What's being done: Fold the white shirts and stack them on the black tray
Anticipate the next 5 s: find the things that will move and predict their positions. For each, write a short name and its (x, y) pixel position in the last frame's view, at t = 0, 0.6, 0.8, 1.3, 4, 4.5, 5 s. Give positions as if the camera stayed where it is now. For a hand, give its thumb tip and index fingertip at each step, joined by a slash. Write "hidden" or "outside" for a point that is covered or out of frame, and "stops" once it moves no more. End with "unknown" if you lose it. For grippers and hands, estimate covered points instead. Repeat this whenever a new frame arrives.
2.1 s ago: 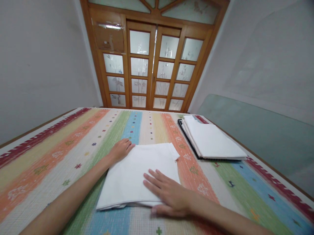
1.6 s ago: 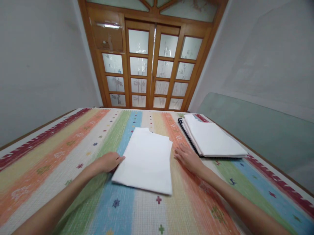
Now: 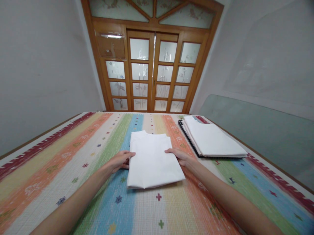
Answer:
white shirt: (153, 160) (156, 161) (156, 161) (159, 162) (215, 135) stops
left hand: (137, 154)/(134, 155) (141, 156)/(139, 150) (141, 158)/(139, 148) (142, 159)/(141, 146) (197, 133)/(191, 124) (198, 133)/(195, 124) (213, 149)/(210, 140)
right hand: (165, 153)/(163, 150) (166, 150)/(163, 145) (168, 146)/(165, 139) (170, 144)/(165, 139) (222, 131)/(221, 130) (222, 131)/(223, 128) (210, 134)/(209, 130)

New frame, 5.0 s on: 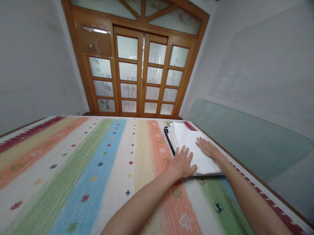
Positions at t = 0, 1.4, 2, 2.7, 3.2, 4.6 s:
left hand: (198, 166)/(195, 153) (121, 178)/(125, 165) (119, 186)/(125, 167) unknown
right hand: (196, 144)/(195, 139) (133, 181)/(134, 164) stops

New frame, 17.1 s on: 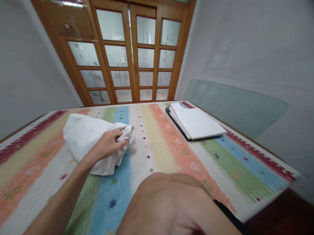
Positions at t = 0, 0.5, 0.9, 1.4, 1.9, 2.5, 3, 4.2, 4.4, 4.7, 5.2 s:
white shirt: (96, 140) (110, 124) (115, 139) (123, 159) (127, 161) (118, 140) (126, 148) (125, 151) (124, 147) stops
left hand: (126, 140)/(122, 144) (93, 100)/(90, 98) unknown

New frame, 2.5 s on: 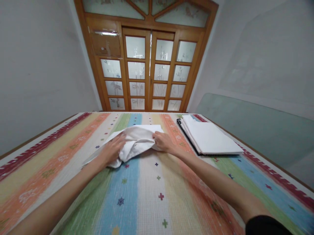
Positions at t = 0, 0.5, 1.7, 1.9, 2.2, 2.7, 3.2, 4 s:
white shirt: (132, 144) (138, 151) (136, 155) (136, 151) stops
left hand: (119, 151)/(128, 144) (102, 174)/(117, 166) (114, 141)/(116, 141) (109, 134)/(108, 136) (83, 138)/(78, 142) (124, 154)/(120, 155) (133, 169)/(137, 166) (135, 163)/(135, 167)
right hand: (157, 141)/(153, 140) (186, 120)/(182, 120) (155, 135)/(154, 135) (166, 127)/(164, 126) (189, 124)/(189, 123) (159, 146)/(160, 144) (140, 168)/(143, 167) (140, 167)/(140, 166)

